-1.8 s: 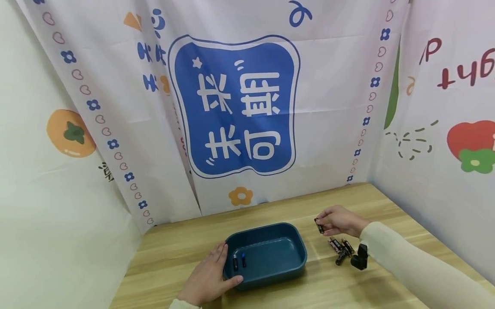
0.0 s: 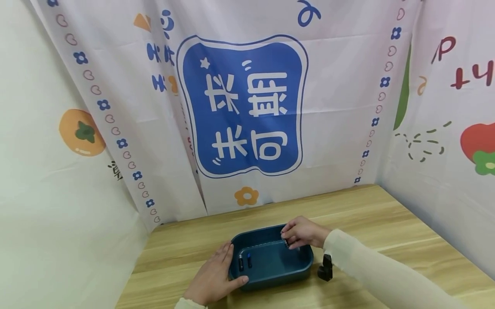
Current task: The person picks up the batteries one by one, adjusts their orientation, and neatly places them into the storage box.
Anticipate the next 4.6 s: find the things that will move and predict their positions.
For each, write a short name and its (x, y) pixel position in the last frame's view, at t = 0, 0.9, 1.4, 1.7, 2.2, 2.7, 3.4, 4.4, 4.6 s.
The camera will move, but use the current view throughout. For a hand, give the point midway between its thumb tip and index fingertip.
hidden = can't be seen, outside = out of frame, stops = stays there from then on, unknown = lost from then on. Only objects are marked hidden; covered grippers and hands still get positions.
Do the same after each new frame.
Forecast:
black battery: (287, 243) (276, 248) (272, 252) (269, 254) (264, 257) (259, 258) (254, 260) hidden hidden
right hand: (275, 234) (265, 240) (260, 243) (258, 246) (253, 249) (250, 252) (245, 253) (238, 259) (238, 259)

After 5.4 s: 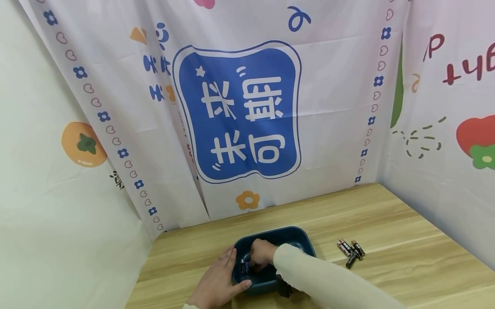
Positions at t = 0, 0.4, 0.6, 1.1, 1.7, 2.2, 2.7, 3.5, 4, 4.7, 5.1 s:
right hand: (243, 262) (246, 260) (246, 260) (248, 259) (256, 251) (265, 245) (279, 240) (301, 233) (311, 234) (327, 236) (337, 237)

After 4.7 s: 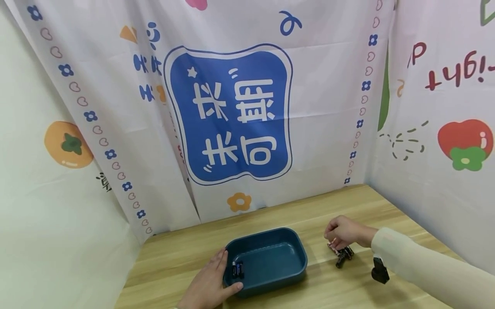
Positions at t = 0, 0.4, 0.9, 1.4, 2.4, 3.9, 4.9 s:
black battery with gold tip: (350, 251) (350, 251) (350, 251) (350, 251) (348, 248) (344, 238) (333, 232)
right hand: (318, 236) (328, 237) (337, 237) (340, 242) (338, 243) (336, 235) (324, 228)

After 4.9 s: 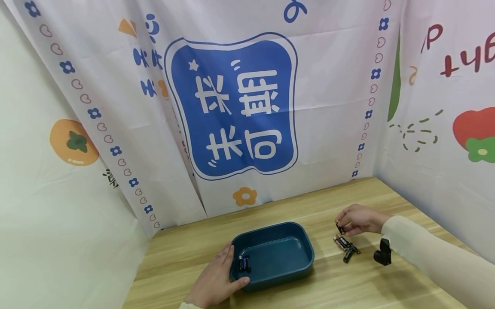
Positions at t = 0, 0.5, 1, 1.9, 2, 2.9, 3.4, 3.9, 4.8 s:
black battery with gold tip: (340, 227) (329, 225) (327, 228) (321, 229) (319, 229) (296, 229) (290, 231) (283, 231) (274, 234)
right hand: (330, 223) (319, 221) (316, 223) (310, 225) (309, 225) (285, 225) (280, 227) (274, 227) (263, 230)

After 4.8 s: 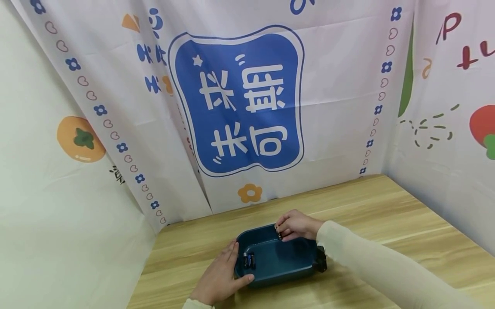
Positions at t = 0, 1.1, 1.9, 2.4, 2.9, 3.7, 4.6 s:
black battery with gold tip: (278, 232) (267, 241) (259, 252) (259, 255) (257, 256) stops
right hand: (268, 228) (257, 237) (251, 249) (251, 251) (248, 253) (249, 254) (253, 249)

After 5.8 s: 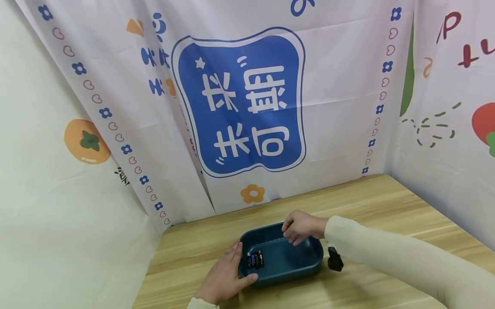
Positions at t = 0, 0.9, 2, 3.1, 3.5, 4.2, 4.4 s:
right hand: (276, 233) (307, 219) (342, 224) (354, 236) (353, 239) stops

